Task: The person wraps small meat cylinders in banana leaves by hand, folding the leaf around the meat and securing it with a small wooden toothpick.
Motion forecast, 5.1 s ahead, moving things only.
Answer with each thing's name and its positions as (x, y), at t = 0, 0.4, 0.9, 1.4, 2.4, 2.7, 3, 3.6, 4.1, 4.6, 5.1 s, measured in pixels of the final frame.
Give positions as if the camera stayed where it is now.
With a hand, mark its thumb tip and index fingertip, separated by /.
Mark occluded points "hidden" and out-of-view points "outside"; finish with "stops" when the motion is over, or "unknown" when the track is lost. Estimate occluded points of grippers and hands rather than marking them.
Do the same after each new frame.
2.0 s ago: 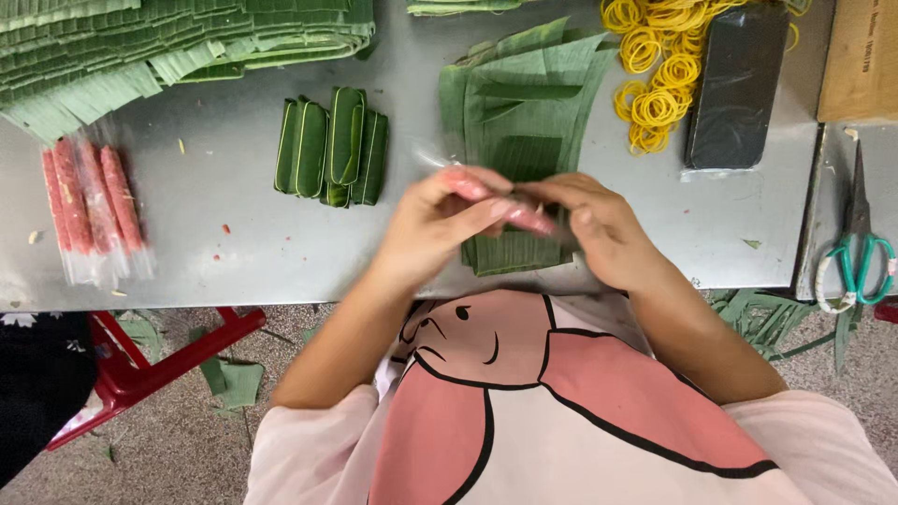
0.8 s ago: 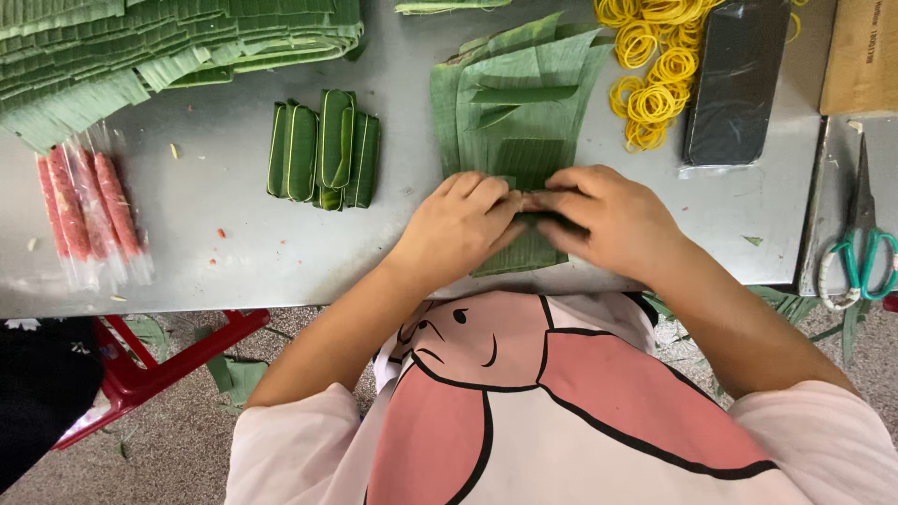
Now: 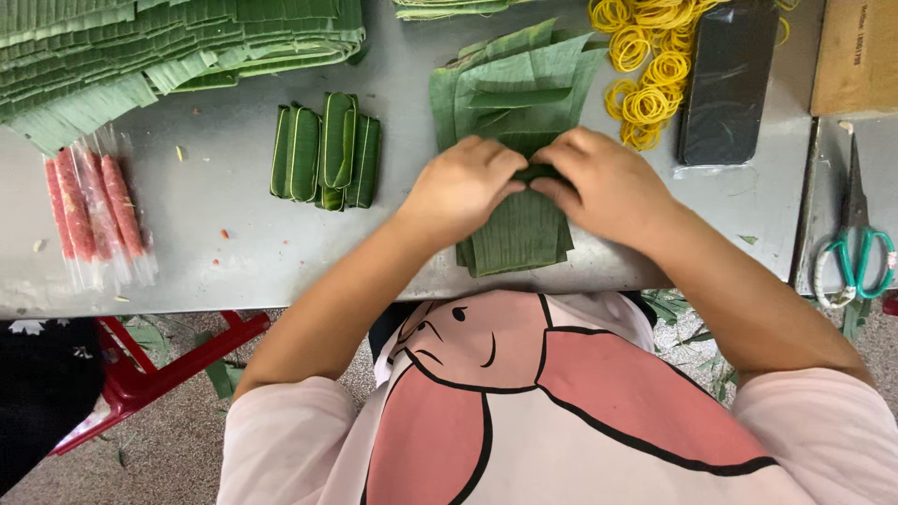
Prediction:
small dark banana leaf piece: (532, 166) (505, 147) (494, 211) (513, 216) hidden hidden hidden hidden hidden hidden hidden
banana leaf wrapper: (516, 121) (516, 121) (509, 144) (514, 144) (516, 143) (511, 136) (514, 115) (520, 85) (514, 183) (564, 215) (550, 267)
left hand: (519, 188)/(518, 165) (509, 249)/(508, 225) (489, 274)/(494, 266) (502, 211)/(503, 196) (507, 199)/(503, 168) (509, 142)/(502, 119) (503, 134)/(506, 93) (515, 110)/(513, 52) (530, 189)/(523, 157) (529, 291)/(538, 145) (539, 262)/(553, 203)
right hand: (538, 189)/(539, 160) (536, 169)/(529, 135) (529, 236)/(519, 206) (533, 211)/(531, 190) (519, 191)/(521, 161) (524, 158)/(520, 131) (526, 135)/(522, 95) (531, 110)/(526, 47) (543, 215)/(556, 144) (557, 271)/(566, 179) (533, 291)/(531, 227)

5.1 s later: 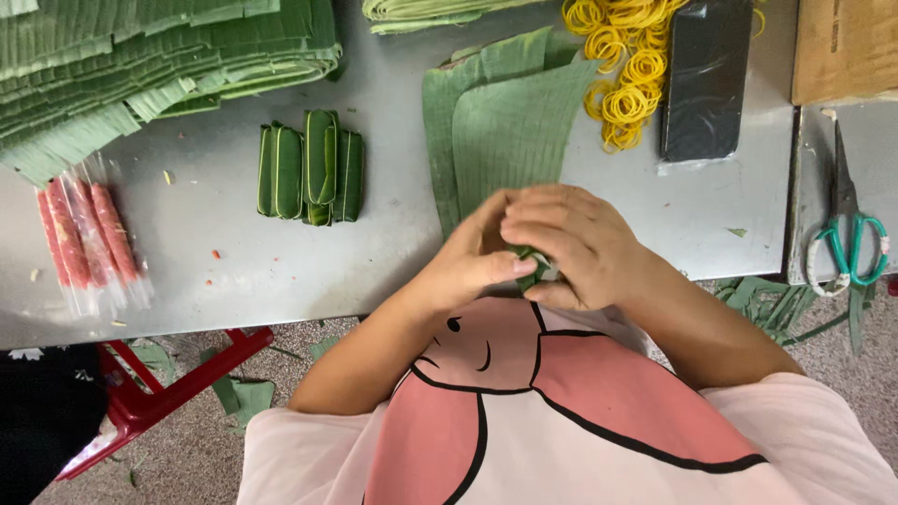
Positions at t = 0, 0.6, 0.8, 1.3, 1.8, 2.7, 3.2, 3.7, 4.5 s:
banana leaf wrapper: (532, 267) (537, 258) (519, 245) (554, 258) (562, 278) (505, 211) (522, 243) (497, 199) (476, 237)
yellow rubber band: hidden hidden hidden hidden hidden hidden (579, 182) (494, 207) (542, 186)
left hand: (523, 262)/(537, 203) (517, 253)/(547, 222) (526, 305)/(512, 192) (542, 301)/(544, 196) (539, 277)/(562, 211) (519, 271)/(484, 162) (527, 313)/(533, 181) (506, 260)/(501, 146) (525, 252)/(441, 191)
right hand: (518, 291)/(512, 228) (509, 271)/(502, 238) (550, 222)/(535, 186) (559, 205)/(546, 209) (537, 288)/(536, 258) (639, 60)/(638, 48) (582, 182)/(573, 185) (524, 271)/(530, 266) (559, 196)/(535, 155)

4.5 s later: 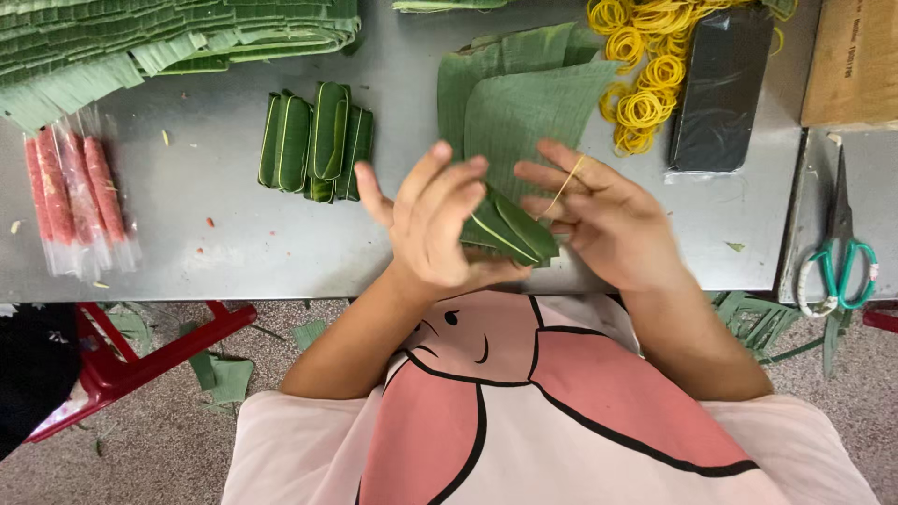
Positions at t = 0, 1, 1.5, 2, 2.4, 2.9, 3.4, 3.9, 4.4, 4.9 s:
banana leaf wrapper: (508, 229) (430, 270) (249, 118) (194, 127) stops
large banana leaf: hidden hidden hidden (623, 12) (541, 43) (422, 52) (299, 95) (540, 66) (365, 69) (492, 88)
left hand: (548, 249)/(475, 179) (447, 337)/(445, 196) (320, 208)/(319, 132) (455, 172)/(429, 101) (420, 32)/(447, 18) (334, 42)/(355, 36) (372, 148)/(286, 66) (447, 76)/(469, 68) (316, 48)/(376, 35) (468, 115)/(483, 92)
right hand: (584, 196)/(559, 154) (533, 206)/(519, 205) unknown

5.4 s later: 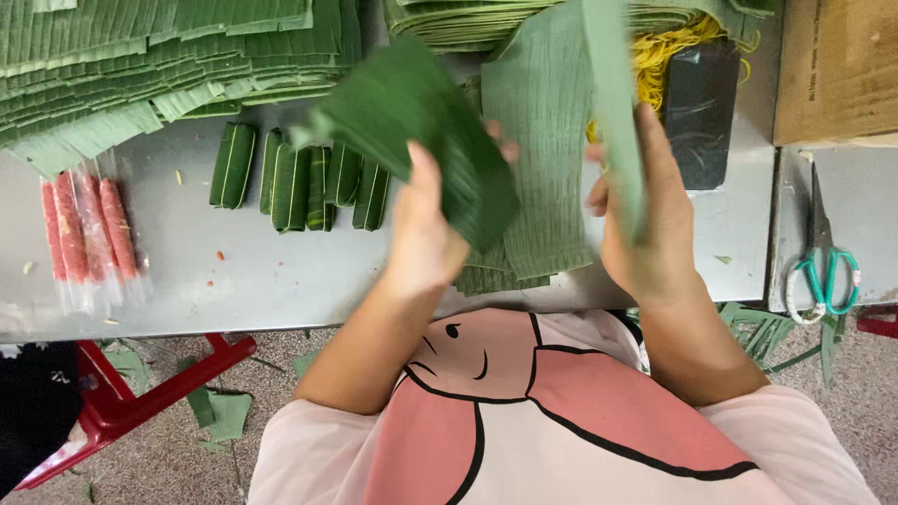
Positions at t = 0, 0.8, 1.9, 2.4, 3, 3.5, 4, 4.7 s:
large banana leaf: (421, 133) (461, 118) (274, 155) (282, 112) (537, 261) (517, 306) (525, 138) (500, 168)
pink meat stick in plastic: (116, 227) (116, 227) (116, 227) (116, 227) (116, 227) (116, 227) (116, 227) (120, 196)
banana leaf wrapper: (485, 257) (485, 257) (486, 170) (485, 234) stops
left hand: (411, 153)/(478, 118) (464, 169)/(463, 144) (293, 174)/(294, 124) (269, 98)/(303, 61) (507, 224)/(536, 215) (530, 285)/(537, 266) (158, 212)/(128, 191) (137, 210)/(115, 210)
right hand: (608, 170)/(641, 96) (647, 335)/(656, 273) (526, 164)/(549, 114) (620, 294)/(594, 287) (562, 275)/(539, 243) (509, 270)/(536, 246) (512, 205)/(498, 187) (484, 237)/(472, 205)

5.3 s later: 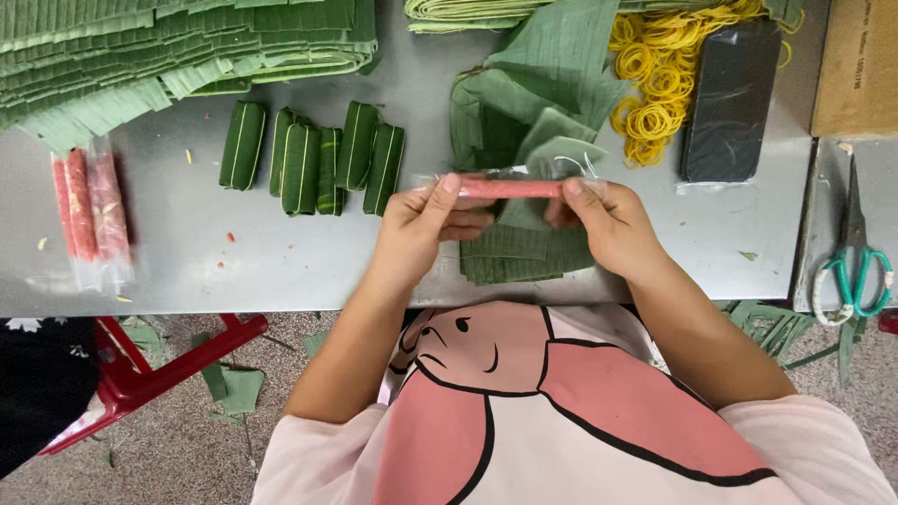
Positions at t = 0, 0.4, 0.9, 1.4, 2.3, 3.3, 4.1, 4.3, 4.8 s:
large banana leaf: (550, 157) (536, 166) (534, 157) (522, 137) (517, 211) hidden hidden hidden hidden
banana leaf wrapper: (505, 224) (505, 224) (505, 224) (505, 224) (505, 182) (497, 131) (496, 124) (518, 182) (567, 219)
left hand: (455, 182)/(478, 184) (500, 208)/(492, 193) (519, 187)/(517, 165) (513, 178)/(516, 149) (502, 232)/(504, 205) (497, 155)/(495, 117) (531, 158)/(530, 114) (532, 198)/(529, 142) (557, 283)/(541, 163)
right hand: (565, 188)/(553, 213) (544, 209)/(551, 199) (538, 202)/(535, 175) (537, 168)/(530, 139) (520, 231)/(519, 194) (521, 148)/(514, 107) (538, 173)/(547, 116) (532, 241)/(527, 171) (558, 294)/(563, 186)

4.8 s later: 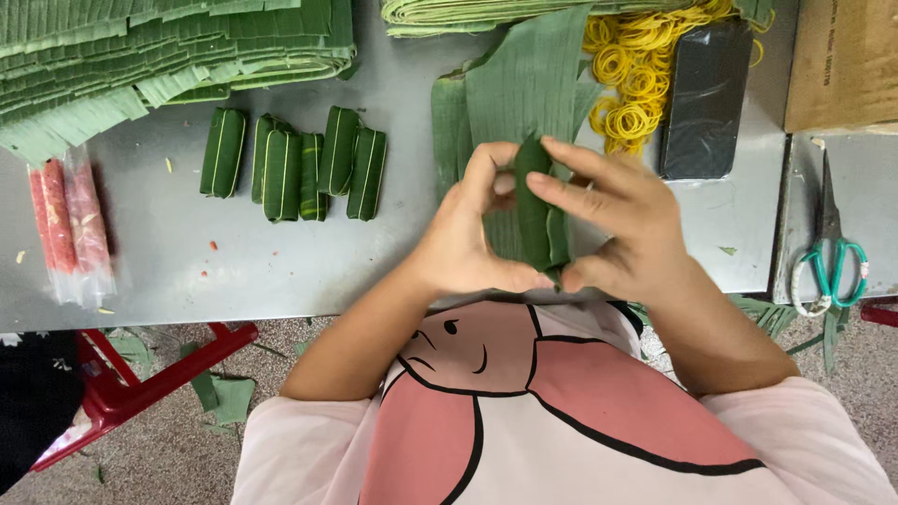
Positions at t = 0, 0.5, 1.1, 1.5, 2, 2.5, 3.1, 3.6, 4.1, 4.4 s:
banana leaf wrapper: (539, 208) (555, 266) (580, 250) (568, 243) (555, 230) (549, 207) (517, 191) (515, 237) (521, 236) (482, 296)
yellow rubber band: hidden hidden hidden hidden hidden (580, 191) (511, 204) (557, 180) (522, 237) (481, 287)
left hand: (543, 277)/(522, 159) (533, 262)/(572, 211) (537, 270)/(593, 211) (556, 295)/(561, 190) (549, 285)/(543, 171) (545, 278)/(554, 148) (529, 255)/(525, 136) (546, 251)/(501, 213) (541, 310)/(532, 160) (472, 361)/(501, 217)
right hand: (544, 287)/(544, 180) (544, 260)/(537, 242) (595, 216)/(581, 200) (601, 184)/(564, 191) (667, 97)/(665, 86) (575, 189)/(579, 193) (531, 250)/(548, 248) (556, 199)/(541, 138) (563, 247)/(509, 200) (532, 231)/(506, 246)

